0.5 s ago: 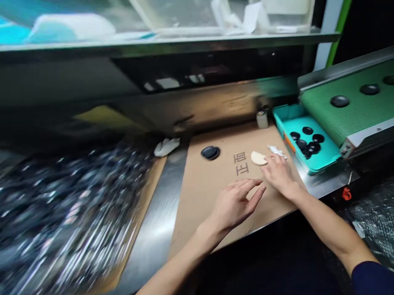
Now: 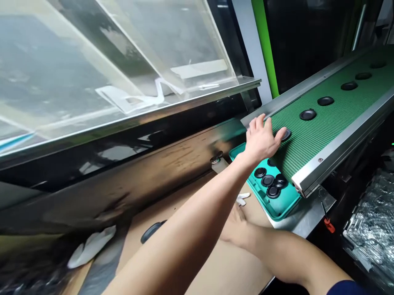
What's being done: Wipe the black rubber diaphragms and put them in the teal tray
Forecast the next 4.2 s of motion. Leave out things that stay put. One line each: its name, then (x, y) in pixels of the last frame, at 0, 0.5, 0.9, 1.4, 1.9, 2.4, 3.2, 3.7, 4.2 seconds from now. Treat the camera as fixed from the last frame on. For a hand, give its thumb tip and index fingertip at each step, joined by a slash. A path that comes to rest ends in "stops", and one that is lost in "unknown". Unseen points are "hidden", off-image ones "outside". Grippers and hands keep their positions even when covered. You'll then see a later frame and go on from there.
black rubber diaphragm: (284, 135) (188, 214) (165, 242) (173, 242) (166, 243) (174, 241) (176, 240) (180, 238) (154, 246)
cream half-round sponge: (202, 228) (191, 233) (183, 237) (183, 241) (184, 226) (190, 236) (197, 216) (202, 209) (211, 218)
left hand: (283, 132)/(275, 128) (208, 201)/(208, 194) (170, 226)/(189, 216) (178, 225)/(194, 212) (176, 224)/(190, 213) (175, 224)/(191, 213) (179, 225)/(192, 219) (180, 226)/(195, 216) (161, 232)/(175, 222)

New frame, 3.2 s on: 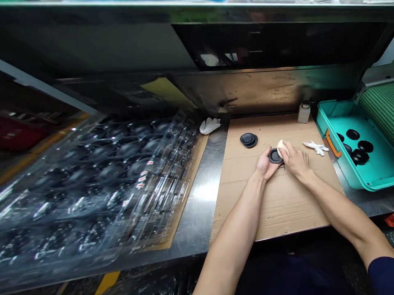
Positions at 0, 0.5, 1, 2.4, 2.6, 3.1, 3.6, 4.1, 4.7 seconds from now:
cream half-round sponge: (282, 147) (285, 145) (288, 155) (293, 151) (292, 153) (303, 157) (306, 156) (294, 153) (280, 149)
left hand: (269, 146)/(280, 147) (268, 147)/(279, 147) (267, 144)/(272, 143) (268, 146)/(283, 147) (267, 148)/(280, 141) (271, 149)/(280, 147) (275, 151)/(283, 150) (264, 145)/(273, 142) (271, 148)/(278, 145)
right hand: (278, 155)/(281, 148) (282, 151)/(287, 147) (287, 152)/(287, 150) (288, 146)/(287, 149) (294, 142)/(292, 144) (280, 158)/(277, 155) (283, 154)/(282, 155) (294, 151)/(295, 147) (275, 159)/(274, 151)

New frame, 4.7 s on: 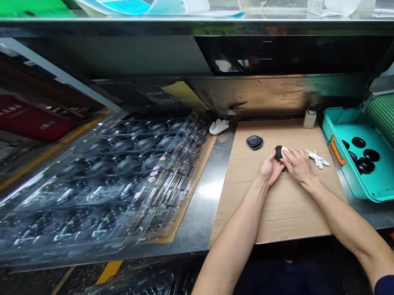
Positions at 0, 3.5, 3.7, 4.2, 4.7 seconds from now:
black rubber diaphragm: (280, 152) (277, 246) (311, 275) (299, 266) (297, 259)
stacked black rubber diaphragms: (254, 142) (273, 247) (309, 277) (299, 266) (298, 260)
cream half-round sponge: (286, 152) (295, 162) stops
left hand: (277, 151)/(284, 149) (280, 246)/(290, 212) (307, 271)/(313, 262) (310, 273)/(305, 253) (305, 266)/(301, 251)

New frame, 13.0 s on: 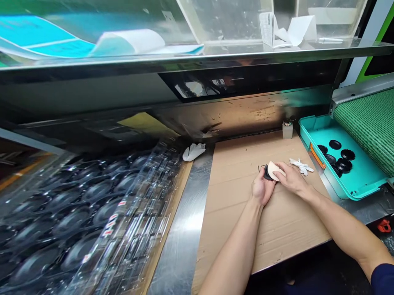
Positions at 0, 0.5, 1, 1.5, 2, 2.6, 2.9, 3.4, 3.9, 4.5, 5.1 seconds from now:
black rubber diaphragm: (268, 172) (270, 173) (270, 175) (269, 170) (269, 170) (272, 174) (265, 171) (272, 174) (271, 172) (249, 183) (244, 187)
cream half-round sponge: (275, 170) (273, 184) (273, 170) (286, 163) (283, 168) (285, 166) (285, 186) stops
small white knotted cloth: (302, 166) (302, 166) (302, 166) (302, 166) (302, 166) (302, 166) (309, 166) (272, 167) (275, 167) (285, 168) (285, 167)
left hand: (263, 166)/(272, 162) (264, 166)/(274, 165) (265, 167)/(273, 164) (261, 166)/(272, 164) (267, 167)/(268, 161) (284, 177)/(260, 158) (257, 164)/(264, 158) (264, 165)/(273, 162) (266, 167)/(275, 165) (252, 169)/(250, 177) (246, 172)/(246, 183)
right hand: (277, 172)/(274, 165) (276, 175)/(274, 176) (273, 168)/(277, 167) (285, 161)/(288, 158) (283, 164)/(285, 160) (283, 164)/(285, 160) (282, 166)/(285, 167) (275, 169)/(275, 166) (273, 174)/(274, 172) (283, 168)/(287, 165) (276, 175)/(280, 170)

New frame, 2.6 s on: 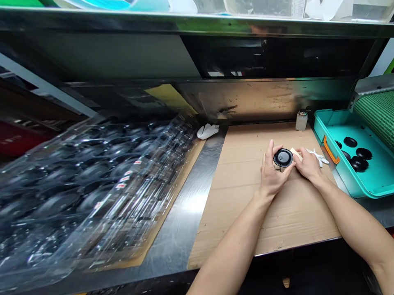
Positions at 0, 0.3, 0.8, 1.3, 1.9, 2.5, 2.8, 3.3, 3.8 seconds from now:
black rubber diaphragm: (283, 157) (275, 157) (282, 161) (280, 159) (257, 167) (251, 170) (271, 163) (275, 162) (280, 168)
cream half-round sponge: (296, 155) (294, 175) (294, 175) (294, 175) (294, 175) (294, 175) (294, 175) (294, 175) hidden
small white knotted cloth: (319, 157) (321, 158) (284, 152) (286, 153) (296, 157) (296, 156) (296, 155) (292, 154) (288, 162)
left hand: (295, 164)/(273, 139) (268, 149)/(275, 145) (275, 152)/(284, 150) (276, 153)/(285, 153) (262, 154)/(259, 161) (256, 155)/(254, 167) (266, 151)/(277, 154) (266, 153)/(281, 154) (274, 152)/(284, 162)
right hand: (294, 154)/(296, 151) (293, 156)/(295, 158) (286, 156)/(285, 154) (282, 162)/(283, 161) (294, 157)/(298, 156) (286, 163)/(290, 160) (298, 157)/(294, 154) (289, 153)/(287, 157) (285, 161)/(282, 159)

